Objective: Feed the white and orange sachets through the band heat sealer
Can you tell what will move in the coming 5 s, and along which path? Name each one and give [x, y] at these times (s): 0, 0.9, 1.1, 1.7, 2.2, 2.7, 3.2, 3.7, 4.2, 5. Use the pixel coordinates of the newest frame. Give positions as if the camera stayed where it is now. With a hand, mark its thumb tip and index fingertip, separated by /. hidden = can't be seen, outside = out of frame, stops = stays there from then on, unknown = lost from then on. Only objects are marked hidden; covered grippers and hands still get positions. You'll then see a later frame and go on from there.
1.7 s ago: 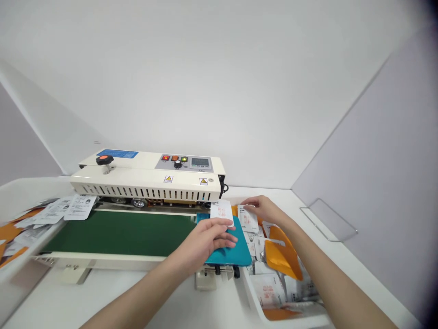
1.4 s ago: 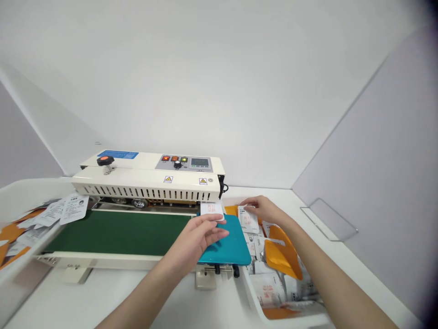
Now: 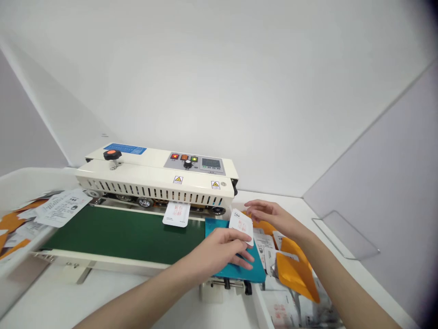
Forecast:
white sachet with red print: [242, 227] [241, 226] [241, 225] [241, 226] [241, 226] [241, 226] [240, 224] [236, 222] [217, 218] [191, 214]
left hand: [249, 244]/[254, 242] [246, 243]/[254, 242] [247, 243]/[254, 242] [247, 242]/[254, 242] [247, 243]/[254, 242] [247, 243]/[254, 243] [247, 243]/[253, 240] [244, 238]/[247, 234] [223, 230]/[227, 221] [251, 243]/[256, 239]
right hand: [252, 212]/[245, 208] [251, 229]/[247, 227] [250, 218]/[248, 220] [256, 205]/[256, 210] [260, 203]/[255, 204] [255, 210]/[252, 204] [255, 214]/[250, 207] [256, 215]/[249, 209] [257, 212]/[252, 205] [256, 214]/[247, 209]

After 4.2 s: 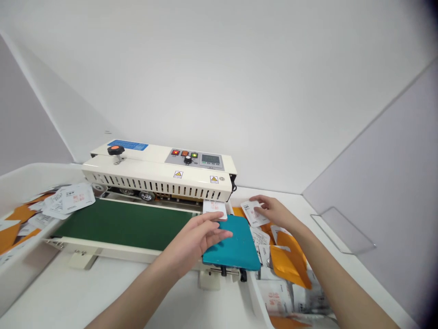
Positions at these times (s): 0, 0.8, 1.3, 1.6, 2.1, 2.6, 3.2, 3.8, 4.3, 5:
white sachet with red print: [215, 211] [77, 193] stops
white sachet with red print: [255, 213] [246, 216] [245, 218] [240, 215] [239, 216] [239, 216] [239, 216] [239, 216] [239, 215] [227, 212]
orange sachet: hidden hidden hidden hidden [260, 222] [261, 223] [259, 216] [257, 214] [256, 213] [256, 206]
left hand: [220, 221]/[224, 214] [246, 234]/[252, 231] [245, 236]/[254, 238] [244, 233]/[251, 232] [243, 232]/[250, 232] [242, 231]/[250, 231] [244, 230]/[249, 231] [243, 231]/[248, 232] [241, 231]/[249, 232] [232, 226]/[235, 221]
right hand: [254, 207]/[250, 200] [253, 207]/[244, 203] [250, 208]/[244, 205] [252, 206]/[252, 202] [253, 222]/[252, 213] [250, 215]/[252, 214] [252, 202]/[253, 197] [253, 206]/[252, 203] [253, 204]/[253, 202] [259, 200]/[256, 194]

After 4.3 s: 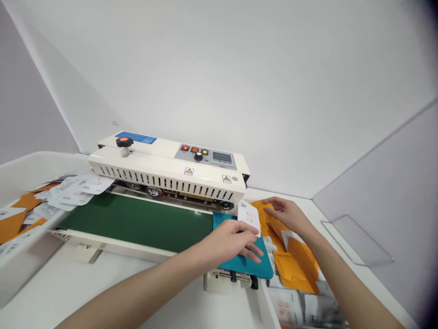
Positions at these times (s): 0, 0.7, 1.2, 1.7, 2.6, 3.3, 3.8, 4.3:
white sachet with red print: [248, 218] [235, 213] [84, 183] stops
orange sachet: [266, 216] [264, 208] [272, 203] [278, 215] [249, 227] [251, 224] [247, 224] [246, 223]
left hand: [255, 236]/[263, 238] [246, 230]/[248, 225] [235, 244]/[242, 237] [213, 264]/[223, 259] [242, 237]/[252, 243] [243, 232]/[252, 235] stops
right hand: [264, 207]/[264, 204] [270, 203]/[266, 196] [278, 198]/[274, 196] [277, 215]/[268, 201] [253, 217]/[248, 211] [254, 214]/[249, 209] [257, 207]/[255, 208] [260, 235]/[252, 221]

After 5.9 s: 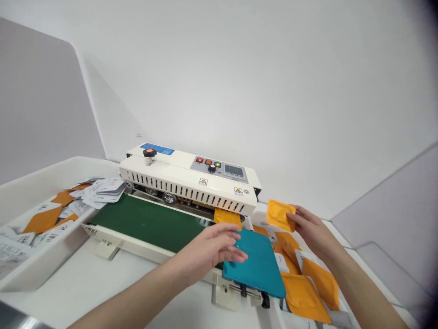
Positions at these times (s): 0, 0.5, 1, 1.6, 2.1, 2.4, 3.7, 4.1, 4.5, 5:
orange sachet: [281, 216] [262, 232] [260, 236] [260, 235] [264, 234] [214, 242] [121, 236] [115, 235] [118, 239] [169, 234]
left hand: [238, 238]/[242, 228] [258, 251]/[267, 249] [256, 250]/[265, 249] [256, 251]/[264, 248] [165, 259]/[181, 270] [97, 189]/[102, 190] [99, 208]/[102, 201] unknown
right hand: [287, 212]/[281, 210] [269, 230]/[262, 221] [268, 225]/[264, 224] [266, 229]/[262, 228] [275, 233]/[271, 226] [221, 239]/[222, 229] [124, 225]/[126, 227] [114, 225]/[120, 227] [120, 229]/[124, 231] [170, 221]/[178, 221]

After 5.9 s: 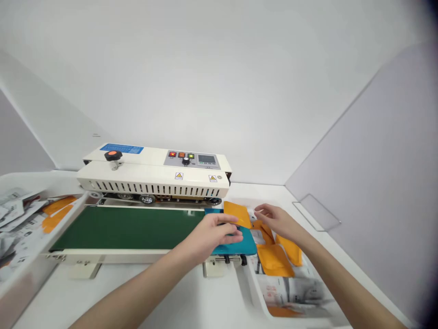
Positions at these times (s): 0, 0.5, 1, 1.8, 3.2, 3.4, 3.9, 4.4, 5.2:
orange sachet: [237, 215] [216, 207] [77, 202] stops
white sachet with black print: hidden hidden [261, 216] [263, 220] [256, 207] [255, 207] [254, 212] [238, 207] [215, 206]
white sachet with red print: hidden hidden [260, 202] [257, 207] [266, 244] [270, 234] [267, 219] [255, 210] [259, 205]
left hand: [238, 226]/[239, 221] [221, 222]/[220, 213] [240, 228]/[241, 217] [253, 238]/[260, 231] [251, 226]/[263, 219] [251, 220]/[254, 216] [249, 224]/[251, 218] [239, 220]/[234, 210] [218, 219]/[211, 208]
right hand: [253, 214]/[254, 214] [252, 235]/[250, 232] [264, 203]/[260, 201] [264, 206]/[256, 204] [252, 230]/[242, 225] [257, 223]/[248, 218] [258, 210]/[250, 205] [253, 209]/[251, 206] [260, 201]/[256, 202]

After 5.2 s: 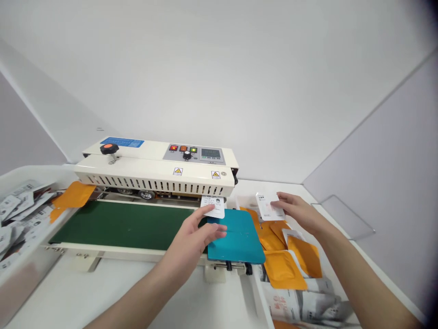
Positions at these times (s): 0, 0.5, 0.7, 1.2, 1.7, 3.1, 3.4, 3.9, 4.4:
white sachet with black print: [213, 207] [199, 203] stops
white sachet with red print: [270, 206] [261, 205] [257, 204] [254, 216] [250, 212] [242, 206] stops
left hand: [218, 221]/[213, 207] [260, 240]/[262, 227] [260, 236]/[263, 228] [258, 234]/[263, 234] [256, 235]/[258, 229] [252, 237]/[249, 219] [253, 238]/[250, 219] [250, 238]/[250, 219] [254, 234]/[250, 221]
right hand: [271, 201]/[267, 201] [269, 202]/[262, 203] [266, 205]/[261, 206] [262, 208]/[254, 213] [255, 226]/[247, 211] [260, 209]/[257, 198] [258, 208]/[259, 193] [263, 198]/[261, 198] [262, 203]/[258, 202]

